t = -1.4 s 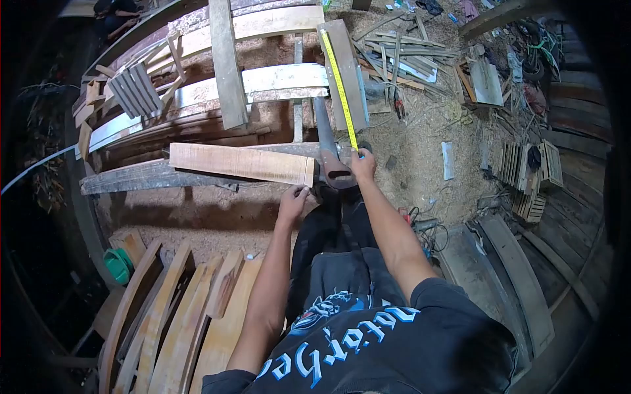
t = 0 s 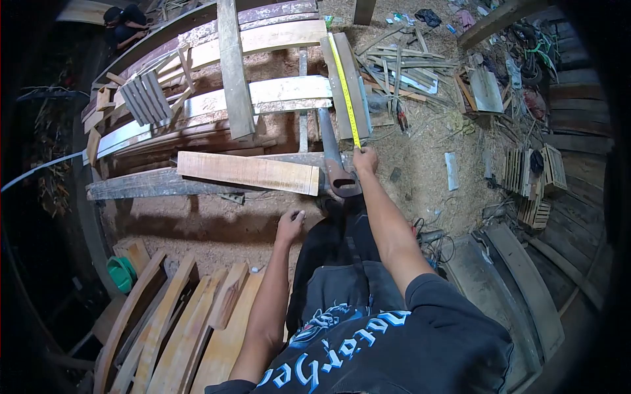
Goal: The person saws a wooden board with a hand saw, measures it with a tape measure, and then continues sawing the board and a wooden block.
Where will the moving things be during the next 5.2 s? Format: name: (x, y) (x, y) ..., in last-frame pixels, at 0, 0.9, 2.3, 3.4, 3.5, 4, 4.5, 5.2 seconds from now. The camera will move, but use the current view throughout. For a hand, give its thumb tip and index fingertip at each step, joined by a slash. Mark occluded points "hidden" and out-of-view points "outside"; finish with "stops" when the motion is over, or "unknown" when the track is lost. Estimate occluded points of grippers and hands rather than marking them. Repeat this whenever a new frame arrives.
left hand: (303, 212)/(303, 212) (301, 209)/(301, 211) (333, 174)/(330, 174) (261, 176)/(260, 175) (265, 168)/(262, 167) (292, 174)/(287, 168) stops

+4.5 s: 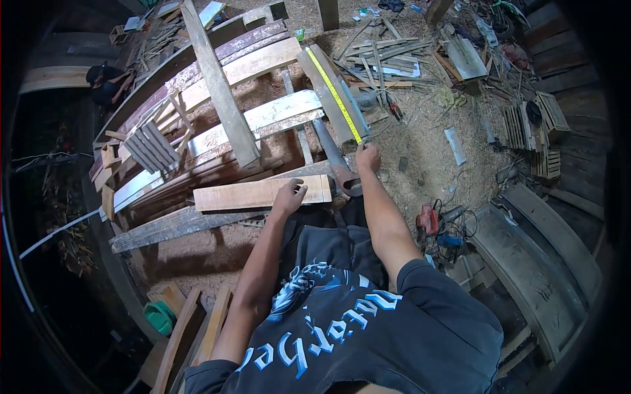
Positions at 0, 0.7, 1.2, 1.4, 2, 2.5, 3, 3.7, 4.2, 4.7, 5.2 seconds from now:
tape measure with pink and blue case and yellow tape: (364, 148) (354, 155) (386, 184) (391, 175) (392, 136) (383, 153) (384, 152) (383, 149) (387, 151) (384, 152) (377, 161)
left hand: (306, 186)/(300, 182) (304, 190)/(300, 185) (290, 200)/(288, 201) (297, 201)/(294, 201) (365, 154)/(351, 146) (351, 131)/(343, 117) (351, 136)/(342, 121) (351, 136)/(341, 121) (350, 137)/(341, 122) (351, 129)/(338, 116) unknown
right hand: (360, 144)/(363, 147) (351, 139)/(353, 144) (381, 169)/(380, 175) (384, 160)/(382, 167) (382, 125)/(382, 132) (374, 139)/(374, 146) (376, 138)/(374, 145) (374, 136)/(373, 142) (378, 138)/(376, 144) (374, 139)/(372, 146) (370, 147)/(365, 153)

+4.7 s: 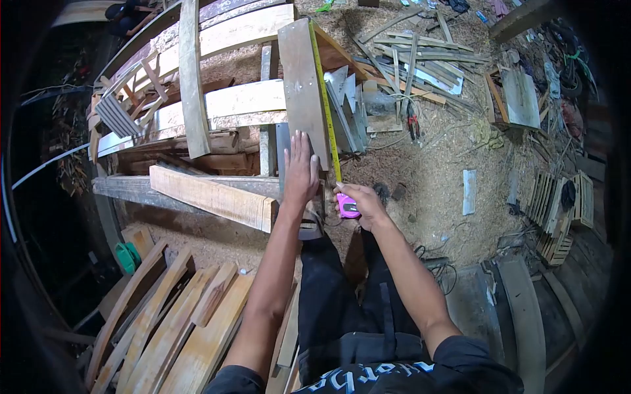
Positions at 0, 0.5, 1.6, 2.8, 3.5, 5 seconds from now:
tape measure with pink and blue case and yellow tape: (348, 206) (338, 211) (338, 212) (366, 193) (374, 187) (384, 198)
right hand: (341, 183)/(336, 191) (333, 190)/(327, 193) (332, 189)/(328, 196) (368, 171)/(361, 177) (367, 171)/(365, 175) (385, 181)/(382, 187)

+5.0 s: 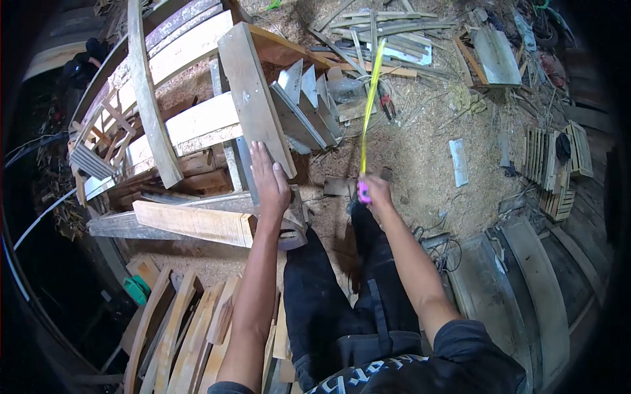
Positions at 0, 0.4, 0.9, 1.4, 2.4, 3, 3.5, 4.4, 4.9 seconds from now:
tape measure with pink and blue case and yellow tape: (364, 191) (387, 229) (322, 247) (265, 246) (226, 157) (203, 123) stops
short pale wooden board: (192, 223) (192, 223) (192, 223) (192, 223) (188, 218) (190, 218) (192, 216) (181, 217) (175, 217)
hand saw with brown handle: (253, 191) (253, 191) (253, 191) (253, 191) (253, 191) (253, 191) (253, 191) (254, 224) (217, 236)
left hand: (276, 163)/(260, 142) (279, 179)/(260, 155) (228, 267)/(211, 249) (189, 270)/(177, 256) (188, 243)/(179, 228) (188, 229)/(182, 201) (194, 224)/(184, 204) (203, 232)/(182, 209) (193, 218)/(184, 204)
right hand: (362, 173)/(360, 180) (382, 215)/(381, 219) (308, 238)/(318, 234) (250, 233)/(264, 231) (211, 160)/(229, 147) (200, 133)/(197, 112) (197, 169)/(195, 148) (251, 259)/(262, 253) (219, 272)/(228, 264)

